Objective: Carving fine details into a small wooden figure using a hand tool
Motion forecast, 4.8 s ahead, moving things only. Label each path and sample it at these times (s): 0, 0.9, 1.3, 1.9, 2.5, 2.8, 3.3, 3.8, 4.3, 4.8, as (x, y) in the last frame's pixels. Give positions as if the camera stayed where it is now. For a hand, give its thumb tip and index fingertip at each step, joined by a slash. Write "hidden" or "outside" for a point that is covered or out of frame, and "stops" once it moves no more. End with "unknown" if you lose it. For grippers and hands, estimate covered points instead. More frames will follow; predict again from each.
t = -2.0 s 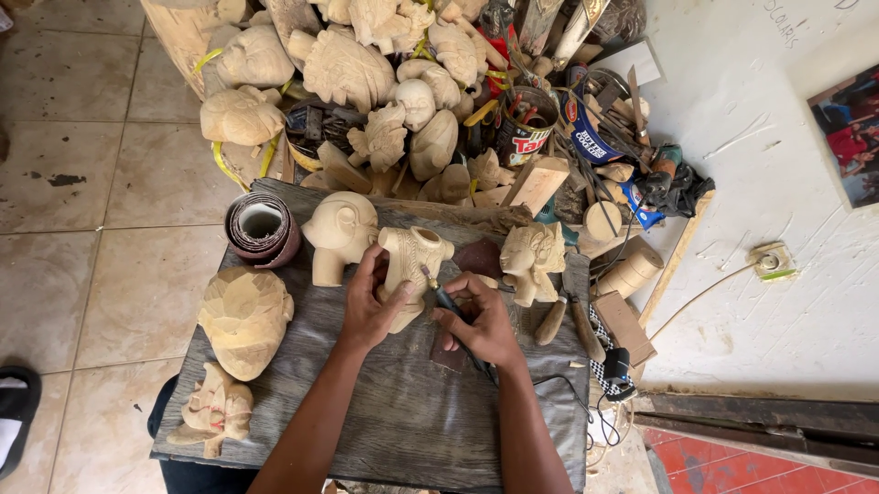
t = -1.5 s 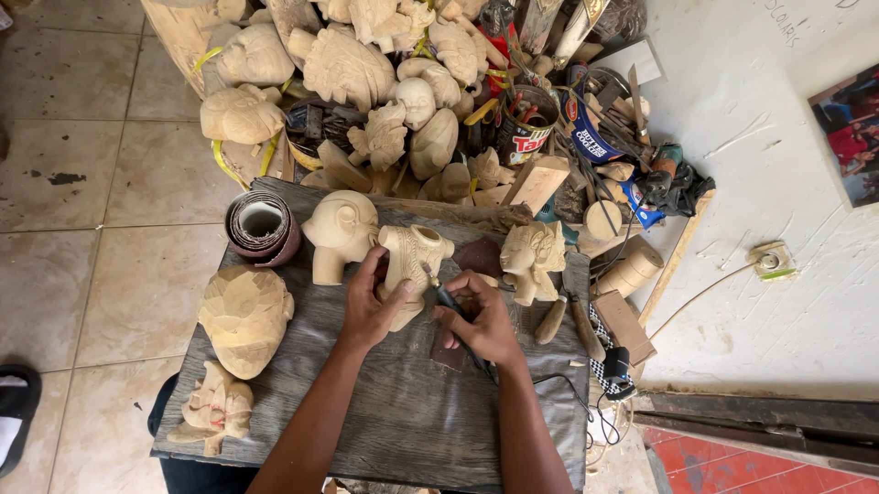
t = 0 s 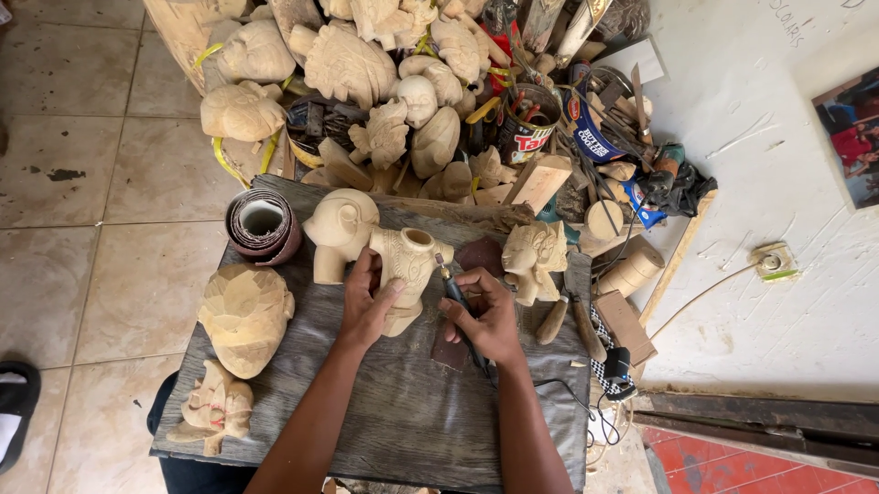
left hand: (406, 280)/(401, 253) (393, 274)/(396, 235) (392, 273)/(396, 235) (393, 271)/(400, 238) (399, 274)/(406, 243) (396, 271)/(402, 240) (397, 272)/(403, 241) (391, 267)/(399, 240) (398, 274)/(389, 232) (398, 275)/(391, 237)
right hand: (446, 300)/(449, 287) (442, 308)/(446, 291) (440, 310)/(444, 289) (440, 301)/(447, 278) (443, 297)/(445, 276) (445, 294)/(448, 272) (449, 290)/(453, 267) (444, 296)/(445, 273) stops

